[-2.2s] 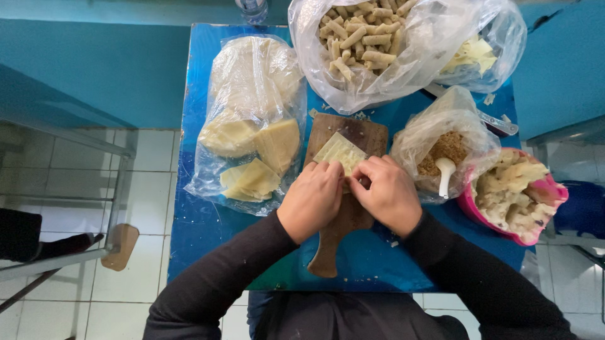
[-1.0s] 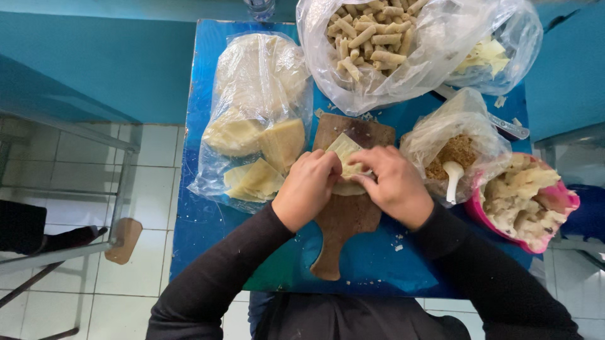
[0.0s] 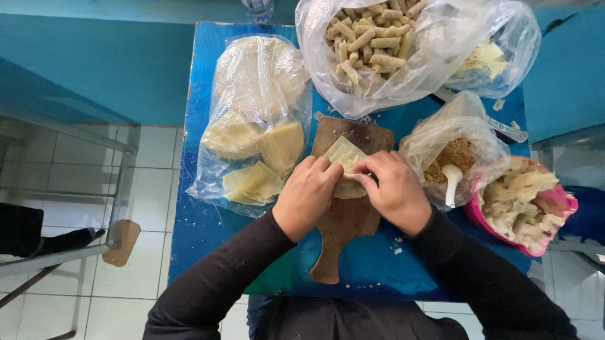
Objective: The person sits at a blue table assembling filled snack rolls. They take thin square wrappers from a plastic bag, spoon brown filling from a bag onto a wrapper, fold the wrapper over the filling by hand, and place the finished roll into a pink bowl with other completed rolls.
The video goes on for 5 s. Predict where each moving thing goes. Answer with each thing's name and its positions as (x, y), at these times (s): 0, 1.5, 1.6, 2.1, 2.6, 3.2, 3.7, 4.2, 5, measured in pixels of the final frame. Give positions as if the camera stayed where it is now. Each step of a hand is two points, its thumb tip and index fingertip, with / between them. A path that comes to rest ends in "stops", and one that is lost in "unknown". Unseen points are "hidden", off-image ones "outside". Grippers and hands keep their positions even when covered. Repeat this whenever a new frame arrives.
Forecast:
white plastic spoon: (452, 181) (452, 181) (452, 181) (455, 175) (469, 154) (465, 163) (371, 174) (461, 173) (460, 180)
thin yellow wrapper: (348, 166) (340, 143) (339, 140) (377, 64) hidden hidden hidden hidden hidden
left hand: (332, 185)/(336, 179) (337, 152)/(338, 150) (336, 145)/(337, 142) (365, 71)/(370, 54) (354, 155)/(351, 141) (327, 182)/(318, 175) (329, 182)/(323, 177) (332, 183)/(336, 171) (344, 184)/(355, 167)
right hand: (358, 176)/(358, 170) (406, 226)/(408, 198) (424, 223)/(425, 188) (444, 176)/(443, 165) (474, 150)/(471, 145) (503, 160)/(486, 158) (389, 188)/(381, 175) (465, 189)/(465, 178) (370, 178)/(374, 175)

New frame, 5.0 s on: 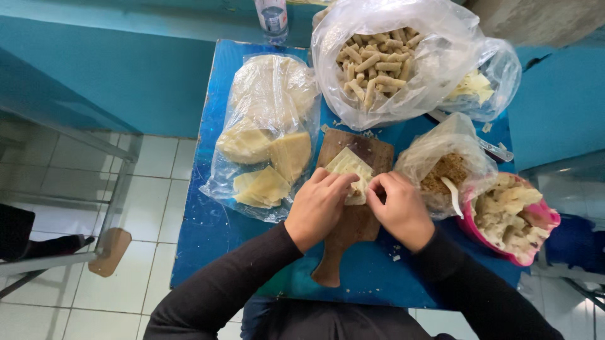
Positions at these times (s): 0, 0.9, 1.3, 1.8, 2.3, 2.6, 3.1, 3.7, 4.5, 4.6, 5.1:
left hand: (345, 194)/(356, 178) (344, 208)/(346, 195) (343, 186)/(343, 185) (337, 196)/(338, 189) (326, 203)/(344, 193) (320, 205)/(341, 193) (319, 206)/(337, 199) (343, 183)/(342, 173) (340, 192)/(342, 187) (342, 192)/(343, 186) (338, 182)/(339, 179)
right hand: (368, 190)/(372, 187) (360, 196)/(359, 190) (355, 186)/(361, 185) (355, 181)/(359, 182) (353, 180)/(358, 183) (353, 181)/(358, 183) (353, 180)/(358, 183) (353, 180)/(357, 182) (368, 190)/(358, 181) (363, 192)/(360, 182) (358, 183)/(363, 179)

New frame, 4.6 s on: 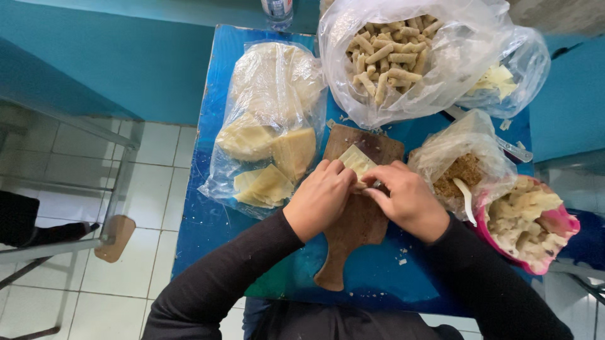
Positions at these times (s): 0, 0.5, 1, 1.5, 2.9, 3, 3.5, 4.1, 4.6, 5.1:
white plastic spoon: (466, 195) (466, 195) (466, 195) (466, 195) (466, 195) (466, 195) (466, 195) (482, 175) (483, 175) (405, 172)
thin yellow wrapper: (358, 173) (358, 169) (356, 166) (354, 165) (362, 151) (362, 161) (372, 135) hidden hidden hidden
left hand: (347, 190)/(349, 184) (343, 180)/(344, 177) (339, 183)/(347, 178) (339, 181)/(342, 176) (346, 170)/(350, 143) (352, 176)/(359, 154) (361, 143)/(360, 138) (374, 120)/(378, 99) (330, 179)/(321, 173) (333, 178)/(326, 174)
right hand: (370, 191)/(367, 180) (364, 180)/(369, 176) (364, 179)/(364, 176) (361, 178)/(363, 173) (376, 151)/(378, 140) (377, 162)/(376, 150) (453, 243)/(471, 198) (490, 167)/(488, 164) (518, 167)/(505, 168) (432, 167)/(421, 162)

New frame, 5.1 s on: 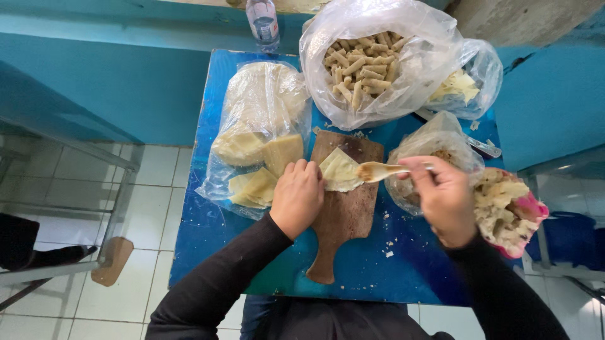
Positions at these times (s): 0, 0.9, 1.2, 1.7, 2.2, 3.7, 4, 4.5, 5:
white plastic spoon: (388, 171) (437, 197) (436, 189) stops
thin yellow wrapper: (339, 169) (343, 169) (344, 170) (342, 168) (341, 167) (341, 159) (340, 160) (341, 155) (340, 154)
left hand: (323, 183)/(316, 178) (338, 180)/(338, 163) (339, 181)/(340, 164) (338, 184)/(343, 166) (335, 191)/(344, 183) (331, 182)/(334, 176) (329, 173)/(329, 170) (329, 175)/(332, 173) (324, 175)/(330, 169)
right hand: (412, 165)/(402, 161) (424, 213)/(438, 186) (363, 185)/(365, 178) (363, 176)/(366, 168) (361, 187)/(352, 178) (350, 179)/(345, 175) (346, 172)/(349, 169) (346, 172)/(344, 170) (343, 169)/(340, 167)

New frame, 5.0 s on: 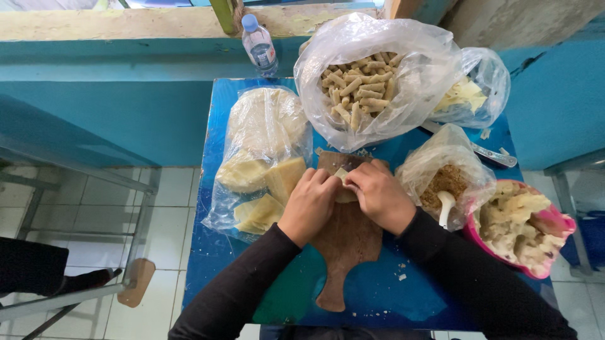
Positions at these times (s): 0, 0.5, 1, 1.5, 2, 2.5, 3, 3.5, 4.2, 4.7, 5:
white plastic spoon: (446, 206) (446, 206) (446, 206) (444, 206) (441, 207) (469, 178) (456, 183) (460, 196) (373, 236) (450, 207) (450, 207)
thin yellow wrapper: (346, 196) (346, 196) (346, 196) (348, 193) (368, 190) (360, 236) (360, 239) (357, 239) (352, 239) (358, 238) (355, 235)
left hand: (332, 194)/(337, 188) (330, 191)/(337, 179) (330, 187)/(324, 184) (340, 183)/(335, 175) (364, 187)/(364, 172) (338, 225)/(339, 210) (341, 231)/(340, 214) (340, 233)/(340, 216) (341, 233)/(343, 211) (349, 227)/(352, 205) (351, 235)/(354, 209)
right hand: (351, 186)/(348, 184) (350, 183)/(345, 179) (356, 174)/(343, 161) (405, 134)/(401, 116) (444, 235)/(434, 214) (474, 176)/(474, 173) (476, 172)/(466, 172) (497, 190)/(485, 187) (403, 261)/(386, 247) (412, 236)/(416, 216) (375, 232)/(376, 226)

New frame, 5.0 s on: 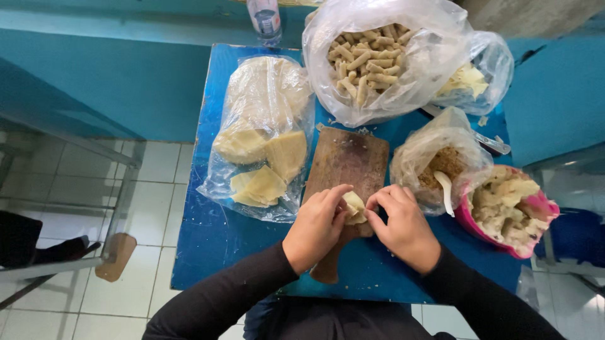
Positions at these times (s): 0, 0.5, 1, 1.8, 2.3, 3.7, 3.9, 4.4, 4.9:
thin yellow wrapper: (354, 208) (353, 207) (352, 207) (351, 200) (348, 202) (345, 188) (346, 182) (377, 165) hidden
small bunch of yellow wrappers: (258, 186) (258, 186) (258, 186) (258, 186) (258, 186) (258, 186) (258, 186) (269, 185) (294, 189)
left hand: (344, 213)/(350, 188) (348, 222)/(352, 212) (352, 232)/(349, 217) (339, 215)/(345, 208) (339, 204)/(336, 201) (322, 206)/(327, 192) (274, 190)/(272, 180) (268, 187)/(258, 178) (293, 193)/(292, 182)
right hand: (368, 212)/(369, 206) (364, 215)/(366, 199) (362, 227)/(358, 213) (364, 212)/(353, 203) (359, 206)/(362, 202) (362, 205)/(349, 186) (362, 198)/(349, 176) (381, 164)/(389, 161) (355, 168)/(359, 139)

